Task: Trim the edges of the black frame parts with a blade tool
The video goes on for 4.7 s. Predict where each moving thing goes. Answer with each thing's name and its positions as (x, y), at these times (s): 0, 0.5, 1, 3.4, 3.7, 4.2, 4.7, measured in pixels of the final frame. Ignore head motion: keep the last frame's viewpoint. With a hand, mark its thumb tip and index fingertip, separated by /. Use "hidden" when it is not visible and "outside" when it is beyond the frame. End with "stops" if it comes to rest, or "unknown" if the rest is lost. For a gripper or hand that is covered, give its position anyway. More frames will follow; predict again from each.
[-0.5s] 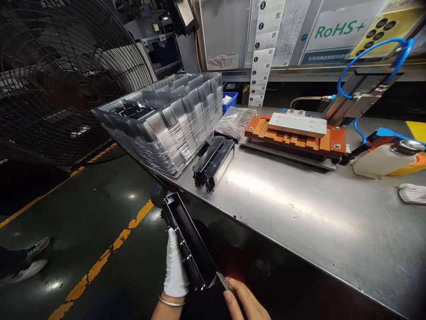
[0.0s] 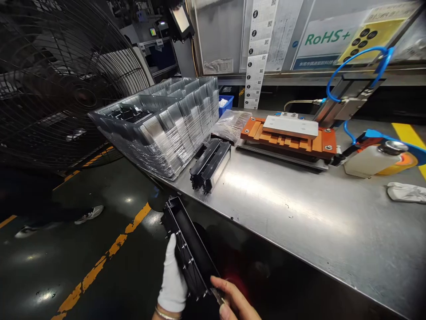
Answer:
black plastic frame part: (190, 251) (220, 268) (230, 286) (227, 276) (227, 276) (200, 263) (199, 264)
metal blade tool: hidden hidden (264, 276) (258, 294) (260, 293) (242, 288) (241, 298)
left hand: (175, 235)/(188, 232) (218, 287)/(218, 250) (223, 287)/(225, 260) (215, 287)/(217, 248) (217, 284)/(217, 248) (193, 263)/(216, 241) (194, 268)/(223, 245)

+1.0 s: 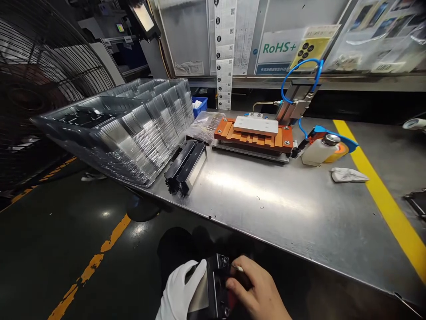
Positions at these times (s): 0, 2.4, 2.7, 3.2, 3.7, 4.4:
black plastic frame part: (210, 286) (205, 277) (206, 277) (180, 269) (179, 272) (181, 273)
metal blade tool: (239, 268) (234, 287) (236, 286) (221, 285) (221, 295) (243, 270)
left hand: (203, 289)/(204, 261) (195, 291)/(194, 251) (197, 287)/(194, 251) (172, 272)/(195, 244) (174, 276)/(203, 247) (177, 283)/(205, 252)
right hand: (226, 278)/(239, 288) (231, 288)/(226, 295) (218, 303)/(233, 305) (218, 278)/(218, 301) (216, 278)/(207, 298) (236, 274)/(227, 258)

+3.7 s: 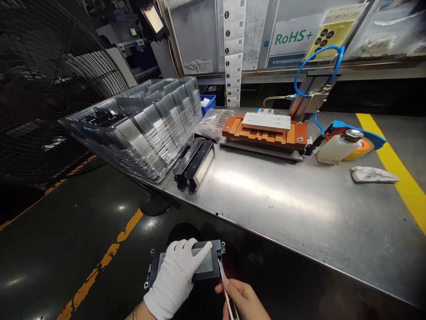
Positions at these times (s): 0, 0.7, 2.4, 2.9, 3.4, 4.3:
black plastic frame part: (186, 264) (188, 266) (189, 265) (188, 267) (192, 266) (199, 264)
metal blade tool: (227, 290) (250, 268) (231, 285) hidden hidden (232, 287)
left hand: (181, 268)/(209, 242) (185, 274)/(212, 248) (181, 280)/(210, 249) (173, 263)/(180, 242) unknown
right hand: (222, 273)/(213, 292) (242, 271)/(233, 255) (226, 280)/(226, 300) unknown

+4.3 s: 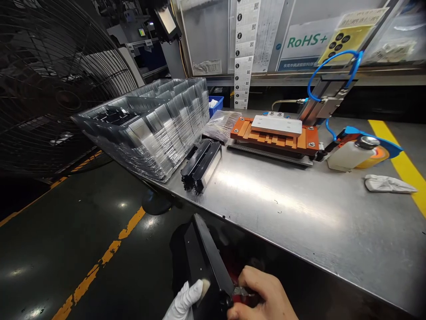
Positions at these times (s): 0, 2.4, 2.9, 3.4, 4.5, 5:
black plastic frame part: (206, 267) (204, 272) (200, 265) (196, 258) (163, 268) (164, 266)
metal blade tool: (242, 292) (236, 272) (258, 268) (231, 276) hidden hidden
left hand: (206, 280)/(214, 275) (192, 263)/(210, 262) unknown
right hand: (220, 311)/(251, 302) (231, 278)/(241, 280) (241, 268)/(241, 259) (214, 290)/(227, 285) unknown

